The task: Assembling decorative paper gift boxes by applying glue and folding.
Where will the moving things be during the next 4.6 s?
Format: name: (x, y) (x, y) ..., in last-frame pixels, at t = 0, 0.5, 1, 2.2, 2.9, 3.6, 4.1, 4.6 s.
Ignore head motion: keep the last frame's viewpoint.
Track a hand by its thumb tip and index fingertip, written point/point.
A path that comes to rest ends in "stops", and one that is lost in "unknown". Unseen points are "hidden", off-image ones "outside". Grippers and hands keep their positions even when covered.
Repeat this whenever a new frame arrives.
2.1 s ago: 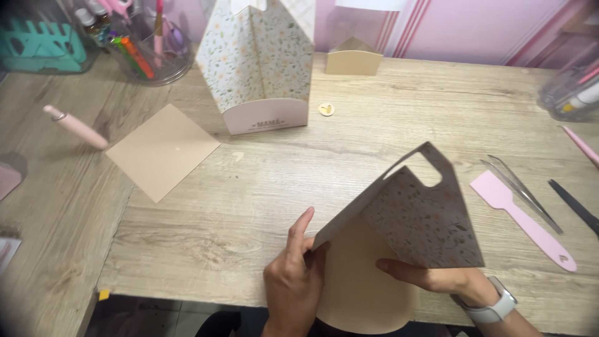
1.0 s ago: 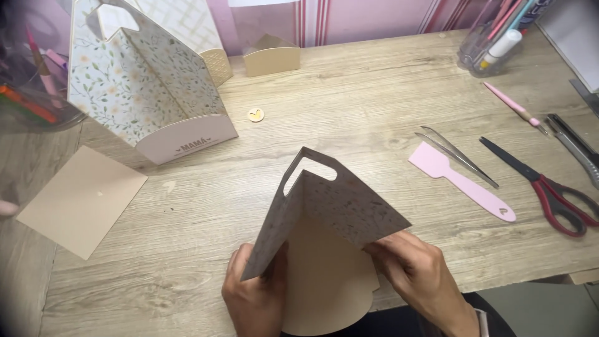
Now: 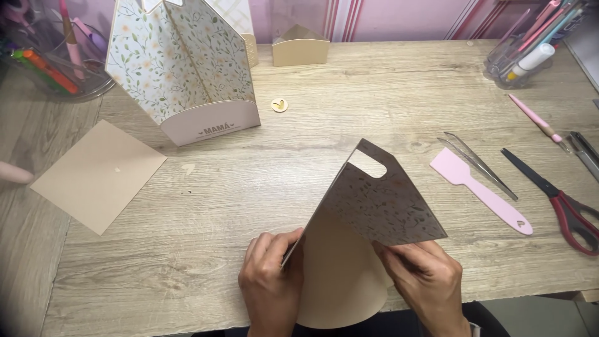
floral-lined kraft gift box with rounded flap: (354, 227) (345, 233) (341, 275) (343, 234) (308, 215) (303, 212) (300, 210) (296, 212)
left hand: (299, 242)/(300, 234) (287, 257)/(289, 231) (300, 291)/(302, 255) (296, 269)/(265, 271) (351, 280)/(326, 211) (349, 271)/(323, 213) (350, 269)/(317, 205) (347, 269)/(325, 213)
right hand: (380, 254)/(385, 249) (371, 249)/(384, 256) (394, 301)/(368, 244) (357, 247)/(370, 255) (363, 255)/(352, 249) (355, 245)/(329, 211) (338, 207)/(328, 192) (351, 234)/(334, 229)

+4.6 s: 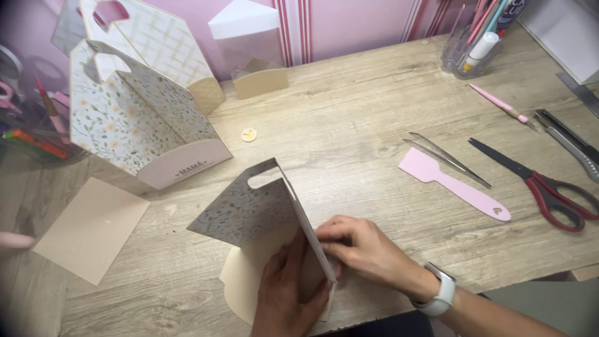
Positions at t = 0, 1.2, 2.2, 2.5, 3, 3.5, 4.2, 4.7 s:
floral-lined kraft gift box with rounded flap: (270, 236) (309, 214) (313, 196) (313, 196) (312, 199) stops
left hand: (329, 284)/(299, 232) (293, 305)/(220, 242) (268, 276)/(224, 222) (268, 270)/(238, 230) (276, 268)/(231, 247) (350, 309)/(270, 257) (350, 292)/(272, 254) (343, 295)/(273, 252)
right hand: (323, 250)/(307, 247) (381, 190)/(383, 158) (297, 222)/(266, 200) (298, 221)/(266, 198) (299, 231)/(269, 214) (291, 240)/(265, 225) (276, 225)/(275, 213) (281, 240)/(263, 222)

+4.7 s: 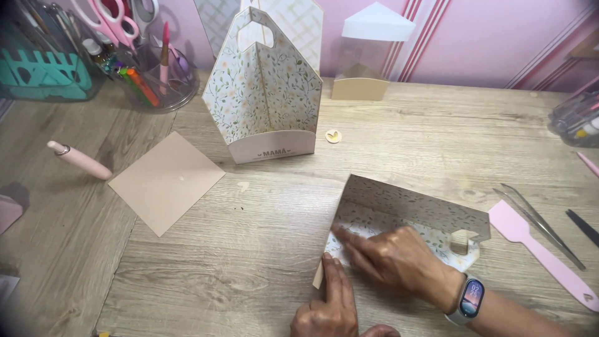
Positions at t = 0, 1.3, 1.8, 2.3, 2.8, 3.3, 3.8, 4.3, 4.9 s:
floral-lined kraft gift box with rounded flap: (395, 225) (388, 232) (383, 240) (384, 252) (377, 250) stops
left hand: (398, 328)/(336, 261) (385, 319)/(336, 260) outside/(282, 260) (341, 271)/(320, 190) (328, 249)/(339, 200) (330, 256)/(341, 201) (332, 249)/(348, 202) (335, 255)/(352, 199) (335, 250)/(353, 193)
right hand: (351, 252)/(336, 228) (398, 202)/(398, 174) (412, 227)/(426, 210) (391, 261)/(379, 230) (380, 254)/(342, 228) (372, 244)/(378, 214) (377, 249)/(348, 230) (376, 247)/(368, 215) (385, 248)/(362, 230)

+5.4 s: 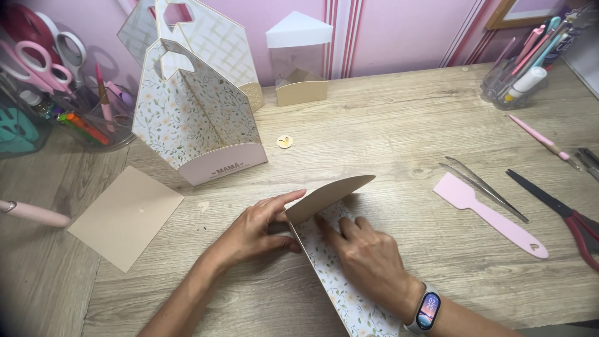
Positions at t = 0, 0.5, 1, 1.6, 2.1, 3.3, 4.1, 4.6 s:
floral-lined kraft gift box with rounded flap: (330, 245) (331, 246) (342, 252) (334, 265) (339, 256) (298, 242) (312, 250) (313, 249)
small white glue bottle with yellow tip: (526, 82) (526, 82) (526, 82) (526, 82) (526, 82) (526, 82) (404, 258) (382, 272)
left hand: (295, 249)/(305, 191) (295, 249)/(302, 192) (304, 236)/(288, 176) (281, 310)/(265, 224) (279, 267)/(260, 181) (241, 192)/(260, 183) (309, 297)/(276, 213) (308, 296)/(267, 206)
right hand: (350, 234)/(323, 215) (330, 232)/(339, 202) (352, 224)/(369, 212) (382, 239)/(378, 228) (385, 260)/(376, 225) (532, 70)/(574, 66) (407, 269)/(397, 246) (369, 283)/(373, 270)

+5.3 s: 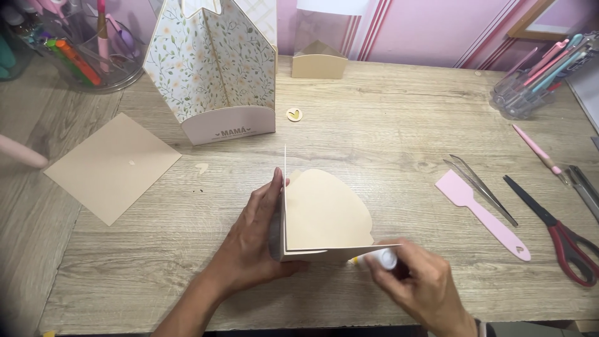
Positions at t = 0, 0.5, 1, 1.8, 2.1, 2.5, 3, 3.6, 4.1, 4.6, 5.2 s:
floral-lined kraft gift box with rounded flap: (320, 223) (320, 223) (321, 221) (321, 221) (321, 221) (322, 221) (321, 220) (319, 225) (309, 193) (324, 185) (332, 186)
small white glue bottle with yellow tip: (379, 258) (383, 257) (384, 243) (387, 240) (388, 241) (394, 235) (389, 234) (430, 217) (411, 209) (390, 246) (375, 249)
left hand: (304, 272)/(277, 171) (304, 271)/(276, 172) (304, 270)/(276, 172) (306, 269)/(277, 173) (305, 268)/(277, 173) (305, 267)/(276, 173) (305, 269)/(276, 172) (286, 258)/(272, 167) (315, 234)/(244, 169) (317, 270)/(336, 250) (330, 273)/(347, 251)
right hand: (367, 267)/(378, 262) (372, 265)/(381, 256) (379, 252)/(383, 239) (381, 254)/(383, 241) (387, 250)/(388, 238) (388, 240)/(397, 232) (383, 239)/(391, 231) (433, 215)/(429, 212) (414, 201)/(402, 202) (385, 251)/(387, 238) (371, 256)/(374, 246)

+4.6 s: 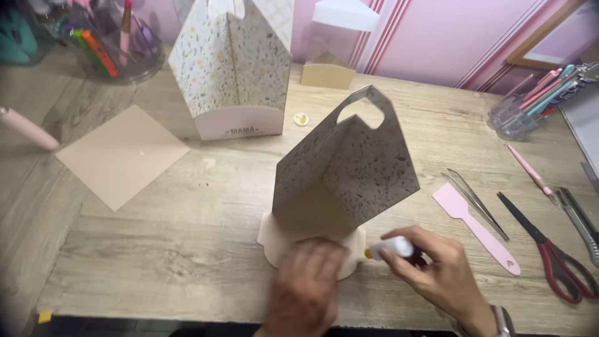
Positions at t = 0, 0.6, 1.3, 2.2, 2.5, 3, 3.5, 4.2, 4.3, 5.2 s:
small white glue bottle with yellow tip: (390, 248) (377, 250) (381, 254) (382, 237) (381, 231) (380, 230) (380, 241) (576, 110) (561, 106) (595, 119)
left hand: (318, 268)/(337, 249) (329, 274)/(346, 254) (332, 272)/(346, 253) (332, 273)/(347, 253) (332, 273)/(347, 252) (331, 273)/(346, 252) (330, 273)/(347, 252) (357, 281)/(349, 251) (357, 280)/(349, 250) (338, 284)/(357, 280)
right hand: (383, 255)/(386, 243) (370, 259)/(373, 250) (375, 260)/(377, 247) (378, 245)/(380, 237) (378, 237)/(383, 228) (377, 234)/(380, 226) (375, 245)/(379, 236) (576, 99)/(598, 107) (555, 96)/(572, 103) (416, 215)/(355, 109)

